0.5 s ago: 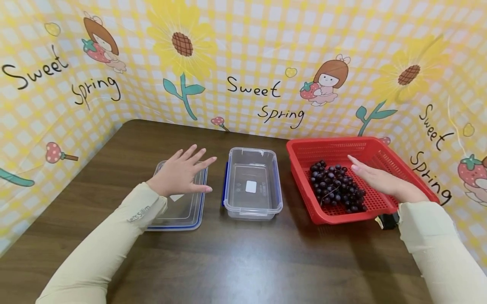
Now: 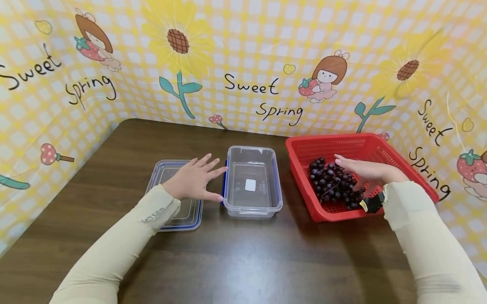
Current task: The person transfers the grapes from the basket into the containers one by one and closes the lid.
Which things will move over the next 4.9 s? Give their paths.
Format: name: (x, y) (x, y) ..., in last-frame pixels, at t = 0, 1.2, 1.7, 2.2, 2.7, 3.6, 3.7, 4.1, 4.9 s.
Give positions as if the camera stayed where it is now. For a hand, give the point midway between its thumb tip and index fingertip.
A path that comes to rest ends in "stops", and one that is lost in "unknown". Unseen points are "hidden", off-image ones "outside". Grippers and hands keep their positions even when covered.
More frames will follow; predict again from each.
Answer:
bunch of dark purple grapes: (325, 179) (322, 180) (319, 179) (318, 177) (318, 177) (322, 168) (323, 165) (329, 150) (290, 140)
right hand: (325, 159) (308, 172) (303, 174) (301, 176) (303, 175) (310, 159) (312, 156) (317, 142) (281, 135)

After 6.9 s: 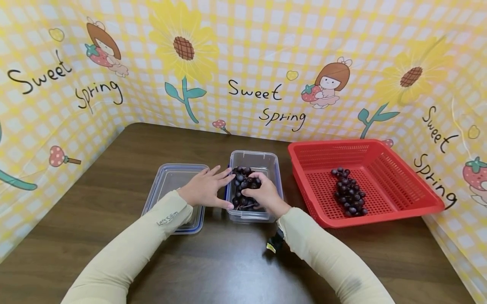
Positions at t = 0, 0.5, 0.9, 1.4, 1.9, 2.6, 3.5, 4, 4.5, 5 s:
bunch of dark purple grapes: (348, 193) (348, 193) (348, 193) (348, 193) (348, 193) (348, 193) (348, 193) (338, 190) (328, 185) (331, 186)
right hand: (237, 184) (235, 185) (257, 168) (312, 163) (340, 170) (349, 168) (341, 176) (328, 178) (314, 182) (316, 187)

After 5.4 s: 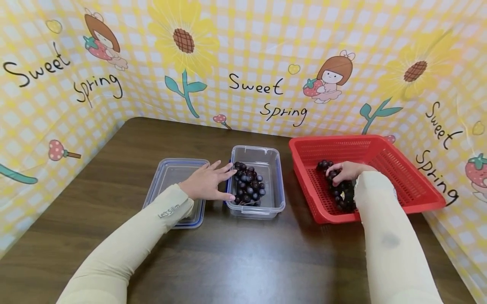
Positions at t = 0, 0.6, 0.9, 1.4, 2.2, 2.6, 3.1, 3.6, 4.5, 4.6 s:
bunch of dark purple grapes: (339, 185) (345, 163) (343, 158) (337, 157) (304, 141) (287, 149) (276, 159) (272, 171) (263, 181) (263, 181)
right hand: (321, 180) (327, 156) (324, 150) (317, 146) (288, 131) (274, 139) (264, 149) (261, 163) (253, 173) (252, 173)

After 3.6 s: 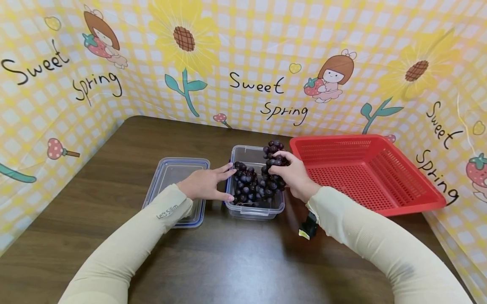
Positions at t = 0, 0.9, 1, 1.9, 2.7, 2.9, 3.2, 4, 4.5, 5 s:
bunch of dark purple grapes: (272, 171) (263, 181) (263, 180) (263, 181) (265, 182) (264, 183) (262, 183) (256, 185) stops
left hand: (228, 183) (228, 183) (228, 184) (228, 184) (228, 183) (227, 184) (224, 186) (140, 150) (136, 166) (141, 176)
right hand: (262, 163) (253, 172) (252, 172) (252, 168) (261, 177) (263, 180) (263, 186) (208, 173) (186, 188) (193, 194)

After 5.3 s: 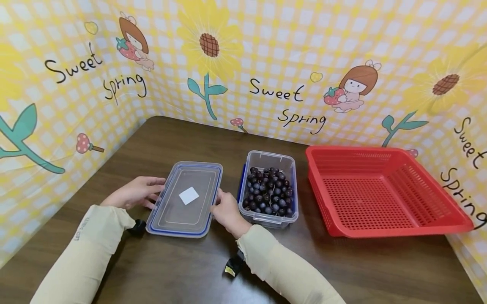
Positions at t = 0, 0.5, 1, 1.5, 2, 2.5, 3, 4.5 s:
clear plastic lid with blue seal: (188, 197) (193, 193) (226, 186) (257, 185) (270, 177) (270, 172) (273, 162) (276, 153)
left hand: (159, 183) (159, 186) (190, 182) (221, 174) (229, 165) (234, 159) (235, 152) (243, 153)
right hand: (204, 202) (213, 191) (250, 184) (283, 178) (295, 169) (295, 166) (292, 161) (294, 156)

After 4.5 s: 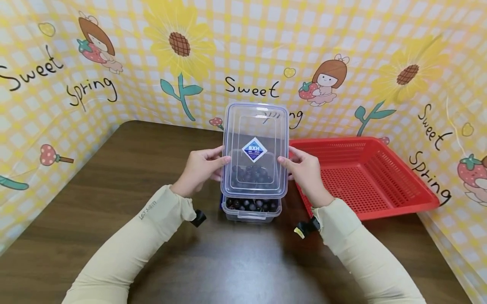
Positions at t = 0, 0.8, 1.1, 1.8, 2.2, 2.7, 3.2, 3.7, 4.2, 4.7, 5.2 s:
clear plastic lid with blue seal: (255, 150) (251, 160) (252, 164) (252, 170) (252, 171) (252, 174) stops
left hand: (222, 153) (221, 162) (223, 167) (221, 172) (221, 174) (222, 174) (222, 176) stops
right hand: (273, 152) (268, 164) (269, 169) (268, 177) (268, 177) (268, 179) (268, 180) stops

